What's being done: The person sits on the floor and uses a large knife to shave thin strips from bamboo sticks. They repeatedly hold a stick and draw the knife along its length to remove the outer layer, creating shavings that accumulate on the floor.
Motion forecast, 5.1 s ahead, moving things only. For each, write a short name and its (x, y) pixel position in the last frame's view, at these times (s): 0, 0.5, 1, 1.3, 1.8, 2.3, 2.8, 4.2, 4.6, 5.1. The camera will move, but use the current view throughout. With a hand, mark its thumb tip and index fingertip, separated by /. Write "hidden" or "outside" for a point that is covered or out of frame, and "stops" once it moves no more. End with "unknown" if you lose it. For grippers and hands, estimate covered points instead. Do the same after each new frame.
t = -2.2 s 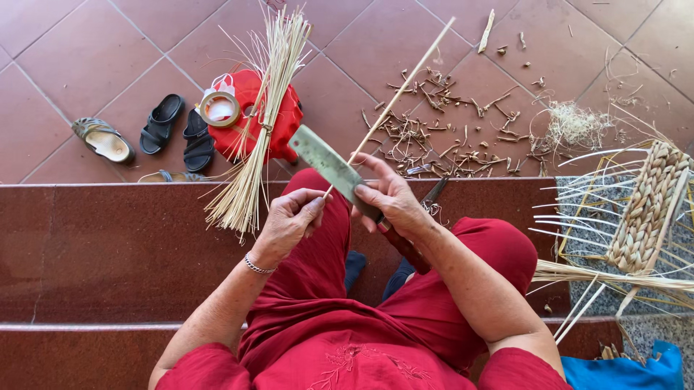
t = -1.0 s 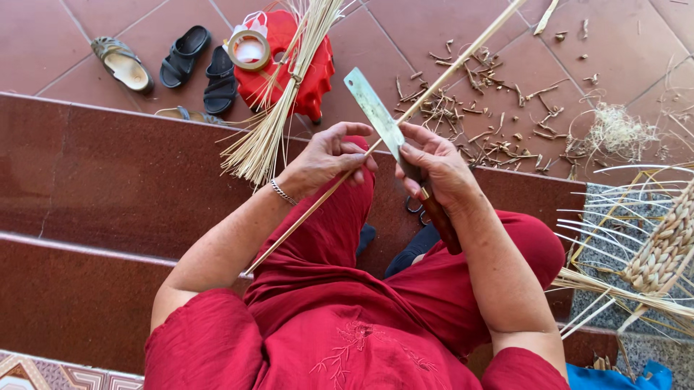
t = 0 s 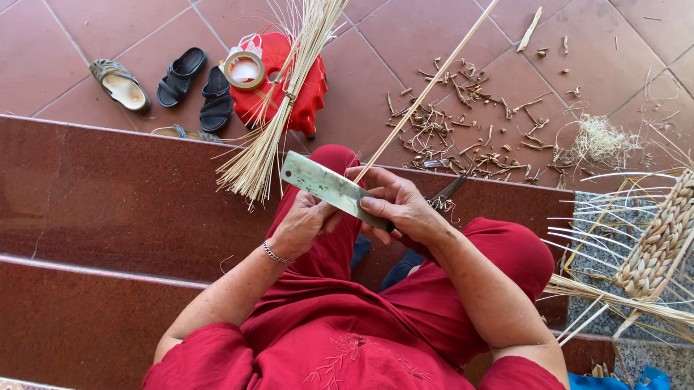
large knife with wooden handle: (352, 199) (356, 194) (367, 181) (389, 158) (413, 150) (383, 157) (537, 113) (627, 121) (669, 148) (499, 125)
long thin bamboo stick: (412, 108) (422, 107) (424, 106) (429, 109) (433, 108) (415, 99) (413, 105) (399, 94) (191, 68) (320, 64)
left hand: (340, 195)/(345, 209) (337, 198)/(345, 209) (335, 208)/(342, 219) (329, 219)/(336, 231) (316, 223)/(322, 234) (320, 218)/(328, 228) (312, 227)/(319, 235) (247, 197)/(253, 200) (124, 181)/(130, 183) (240, 167)/(246, 170)
right hand: (364, 201)/(349, 172) (373, 193)/(358, 164) (383, 181)/(373, 148) (401, 163)/(395, 131) (424, 152)/(419, 116) (395, 165)/(402, 126) (538, 106)/(557, 75) (633, 117)/(685, 99) (677, 146)/outside (508, 109)/(519, 83)

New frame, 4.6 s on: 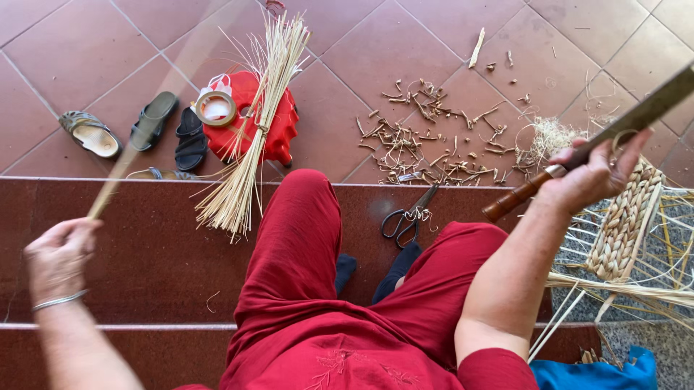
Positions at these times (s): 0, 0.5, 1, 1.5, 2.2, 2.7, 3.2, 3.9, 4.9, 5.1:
large knife with wooden handle: (602, 141) (453, 135) (396, 155) (372, 181) (419, 153) (355, 186) (377, 164) (412, 159) (440, 148) (398, 186)
long thin bamboo stick: (161, 108) (284, 94) (231, 92) (225, 179) (310, 210) (312, 209) (307, 220) (268, 229) (248, 118) (224, 126)
left hand: (97, 223)/(102, 225) (215, 198)/(222, 200) (297, 162)/(297, 157) (338, 169)/(345, 169) (328, 202)/(334, 201) (327, 202)/(335, 202) (323, 210)/(331, 212) (302, 209)/(303, 204) (252, 178)/(255, 168) (260, 164)/(259, 158)
right hand: (607, 139)/(649, 124) (457, 120)/(466, 96) (398, 148)/(395, 119) (380, 177)/(366, 149) (420, 153)/(412, 120) (368, 188)/(369, 153) (382, 170)/(385, 138) (417, 151)/(406, 121) (435, 136)/(436, 121) (389, 167)/(378, 149)

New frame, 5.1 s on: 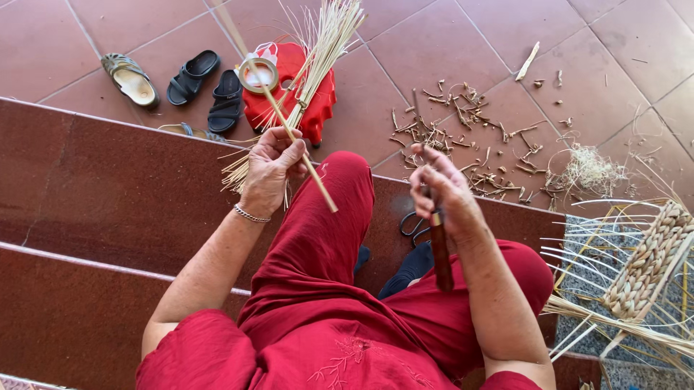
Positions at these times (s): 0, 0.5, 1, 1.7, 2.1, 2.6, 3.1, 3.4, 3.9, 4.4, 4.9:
large knife with wooden handle: (432, 190) (398, 205) (427, 196) (445, 189) (438, 193) (455, 192) (464, 190) (497, 186) (514, 191) (488, 193) (450, 202)
long thin bamboo stick: (271, 100) (239, 113) (260, 165) (313, 200) (317, 198) (329, 187) (332, 179) (349, 177) (363, 168) (328, 160) (332, 171)
left hand: (298, 144)/(298, 137) (327, 146)/(328, 145) (334, 179)/(344, 175) (333, 165)/(343, 149) (400, 178)/(403, 172) (349, 148)/(352, 140) (360, 174)/(362, 176) (337, 135)/(338, 139) (393, 125)/(388, 92) (423, 168)/(426, 160) (411, 182)/(411, 178)
right hand: (427, 169)/(418, 149) (403, 196)/(385, 161) (441, 190)/(405, 165) (454, 187)/(420, 161) (452, 197)/(418, 169) (469, 193)/(434, 164) (478, 192)/(442, 162) (516, 189)/(476, 156) (534, 192)/(492, 158) (517, 175)/(479, 141) (480, 198)/(437, 172)

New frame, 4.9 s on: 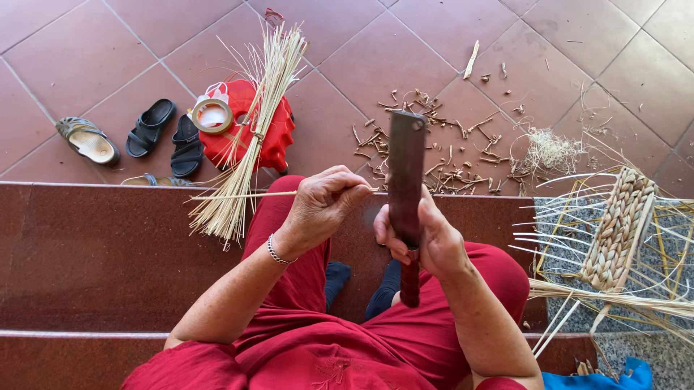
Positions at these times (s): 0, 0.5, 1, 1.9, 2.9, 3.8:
large knife with wooden handle: (406, 206) (406, 214) (409, 216) (407, 214) (404, 220) (414, 206)
long thin bamboo stick: (287, 194) (295, 186) (298, 184) (287, 181) (284, 195) (292, 215)
left hand: (367, 193)/(367, 189) (373, 196)/(374, 191) (377, 200)/(376, 195) (378, 202)/(378, 198) (365, 214)/(375, 205) (373, 213)/(374, 207)
right hand: (431, 198)/(391, 179) (432, 216)/(383, 186) (432, 224)/(384, 193) (429, 218)/(384, 195) (433, 227)/(372, 213) (439, 207)/(377, 197)

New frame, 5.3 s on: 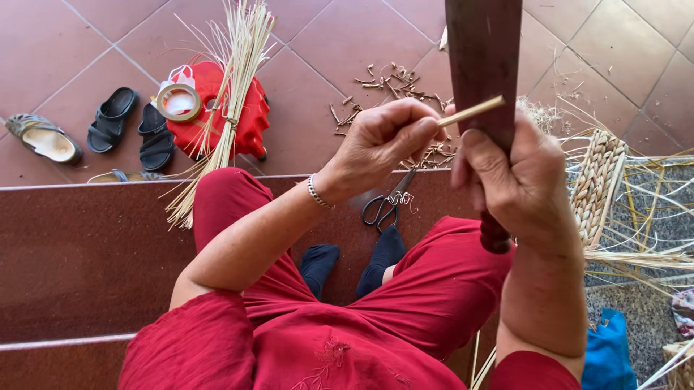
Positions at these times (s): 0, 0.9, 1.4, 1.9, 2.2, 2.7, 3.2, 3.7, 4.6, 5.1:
large knife with wooden handle: (487, 103) (437, 107) (441, 110) (449, 126) (474, 129) (491, 138) (516, 154) (517, 166) (487, 169) (458, 164)
long thin bamboo stick: (428, 126) (396, 163) (388, 168) (407, 164) (419, 164) (459, 166) (462, 162) (473, 162) (445, 163) (466, 156)
left hand: (421, 133)/(432, 135) (441, 137)/(446, 112) (435, 141)/(416, 135) (448, 125)/(439, 113) (485, 123)/(484, 108) (490, 137)/(486, 145) (419, 145)/(422, 158) (396, 135)/(403, 148) (426, 161)/(424, 161) (418, 171)/(417, 180)
right hand: (467, 141)/(456, 130) (429, 145)/(422, 142) (432, 143)/(427, 141) (438, 142)/(434, 150) (458, 145)/(455, 148) (480, 153)/(473, 157) (504, 156)/(496, 153) (501, 172)/(490, 162) (471, 177)/(458, 162) (447, 174)/(442, 172)

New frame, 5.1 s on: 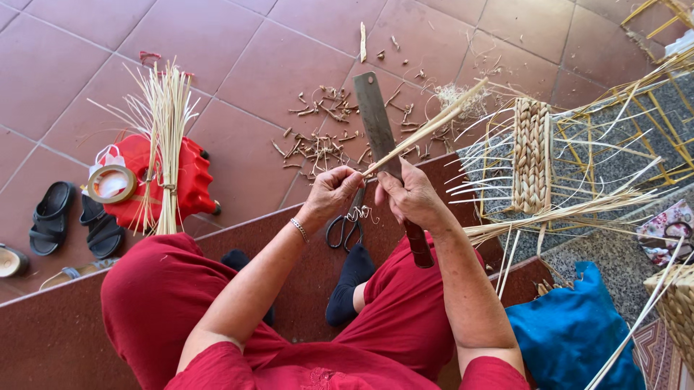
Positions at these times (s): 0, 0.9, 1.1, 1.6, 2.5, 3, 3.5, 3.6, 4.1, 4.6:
large knife with wooden handle: (388, 163) (370, 178) (372, 179) (383, 176) (371, 175) (337, 129) (339, 147) (335, 146) (327, 146) (345, 124)
long thin bamboo stick: (396, 152) (389, 158) (395, 154) (370, 174) (348, 168) (346, 133) (323, 147) (320, 141) (332, 99) (330, 142)
left hand: (359, 177)/(362, 185) (368, 168)/(366, 148) (391, 162)/(389, 161) (336, 165)/(340, 179) (251, 160)/(270, 171) (234, 156)/(265, 137) (310, 182)/(323, 179) (311, 181)/(322, 176) (311, 169)/(320, 170) (308, 190)/(320, 192)
right hand: (381, 175)/(376, 174) (365, 182)/(363, 193) (366, 182)/(367, 199) (376, 174)/(372, 178) (363, 174)/(361, 176) (348, 148)/(339, 128) (341, 144)/(320, 118) (338, 153)/(321, 119) (333, 164)/(334, 141) (357, 133)/(359, 117)

